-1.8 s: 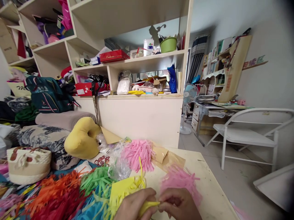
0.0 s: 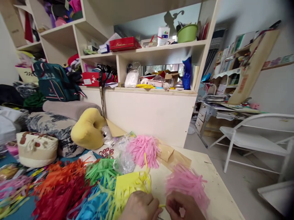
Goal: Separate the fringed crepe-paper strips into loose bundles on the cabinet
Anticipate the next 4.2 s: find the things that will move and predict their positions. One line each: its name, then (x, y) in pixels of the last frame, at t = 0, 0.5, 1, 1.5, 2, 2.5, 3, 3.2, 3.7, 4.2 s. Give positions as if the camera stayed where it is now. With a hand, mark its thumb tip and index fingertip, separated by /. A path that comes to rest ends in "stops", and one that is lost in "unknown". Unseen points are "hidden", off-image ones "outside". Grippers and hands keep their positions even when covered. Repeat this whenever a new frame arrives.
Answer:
yellow fringed paper strip: (161, 207) (173, 171) stops
stack of yellow fringed paper: (130, 186) (138, 187) (122, 188) (127, 170) (125, 160) (130, 161) (120, 195) stops
yellow fringed paper strip: hidden hidden hidden hidden hidden hidden (160, 153) (167, 165) (171, 166) (167, 172)
left hand: (163, 207)/(156, 211) (135, 189)/(135, 182) (120, 161)/(120, 168) (119, 156)/(120, 158) (114, 148)/(121, 149) (124, 157)/(122, 160) (139, 143)/(129, 122) (157, 153)/(156, 154) (162, 157)/(158, 163) (156, 164)/(153, 170)
right hand: (167, 208)/(167, 213) (184, 164)/(181, 163) (130, 167)/(127, 169) (136, 151)/(134, 153) (135, 147)/(128, 146) (138, 139)/(137, 142) (162, 150)/(158, 150) (176, 158)/(168, 154) (176, 159)/(170, 154) (182, 179)/(174, 152)

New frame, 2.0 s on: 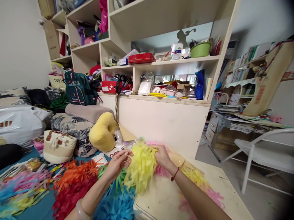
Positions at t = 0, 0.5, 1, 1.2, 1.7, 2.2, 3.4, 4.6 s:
stack of yellow fringed paper: (141, 165) (144, 166) (146, 198) stops
yellow fringed paper strip: hidden hidden (176, 162) (184, 174) (189, 175) (186, 181) (203, 218) (194, 212)
left hand: (131, 153)/(136, 154) (137, 162)/(135, 165) (155, 150)/(144, 128) (174, 160)/(172, 161) (180, 165)/(176, 171) (176, 172)/(172, 177) outside/(186, 212) (182, 203)/(186, 201)
right hand: (149, 153)/(142, 151) (153, 146)/(151, 148) (178, 159)/(173, 158) (193, 168)/(185, 163) (193, 169)/(186, 164) (202, 190)/(191, 161) (222, 213)/outside (209, 213)/(196, 204)

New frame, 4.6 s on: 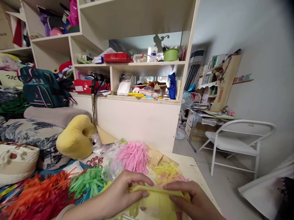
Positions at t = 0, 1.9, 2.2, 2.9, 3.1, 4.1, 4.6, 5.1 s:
yellow fringed paper strip: (157, 199) (161, 207) (158, 212) (146, 210) (157, 210) (157, 215) (170, 219) (147, 215)
left hand: (147, 193)/(152, 191) (152, 203)/(159, 207) (146, 207)/outside outside/(154, 192) (155, 215)/(158, 219) (151, 214)/(153, 212) outside (147, 219)/(152, 214)

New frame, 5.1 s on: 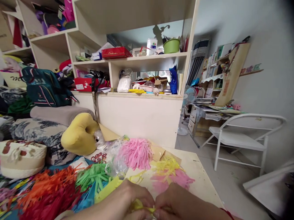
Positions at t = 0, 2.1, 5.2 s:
left hand: (147, 214)/(153, 208) outside/(109, 217) (153, 194)/(151, 197)
right hand: (163, 216)/outside (114, 159)/(115, 159) unknown

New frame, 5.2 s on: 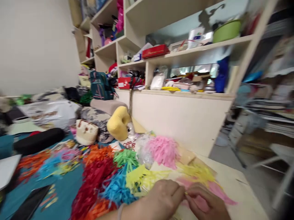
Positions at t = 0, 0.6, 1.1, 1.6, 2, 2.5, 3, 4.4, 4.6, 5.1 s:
stack of yellow fringed paper: (142, 179) (142, 179) (142, 179) (135, 175) (132, 172) (130, 175) stops
yellow fringed paper strip: hidden (188, 182) (195, 173) stops
stack of green fringed paper: (126, 159) (126, 159) (126, 159) (130, 159) (125, 155) (119, 169) (126, 161) (125, 165) (125, 164) (124, 159)
left hand: (187, 198)/(183, 200) (190, 179)/(195, 169) (127, 157)/(126, 159) (127, 154)/(127, 151) (125, 146)/(125, 148) (112, 167)/(116, 164) (122, 151)/(124, 148) (131, 150)/(124, 155) (130, 152)/(126, 156) (123, 151)/(126, 150)

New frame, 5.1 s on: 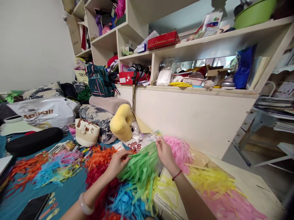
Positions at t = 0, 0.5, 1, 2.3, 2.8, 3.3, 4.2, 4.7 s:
stack of green fringed paper: (136, 170) (134, 183) (157, 200) stops
green fringed paper strip: (148, 156) (197, 157) (229, 207) outside outside outside outside outside
left hand: (130, 157)/(133, 156) (125, 172)/(127, 169) (209, 179)/(207, 176) outside outside (172, 202)/(176, 194) outside outside
right hand: (157, 143)/(156, 145) (214, 137)/(210, 138) (238, 170)/(227, 170) outside outside outside outside outside/(229, 219)

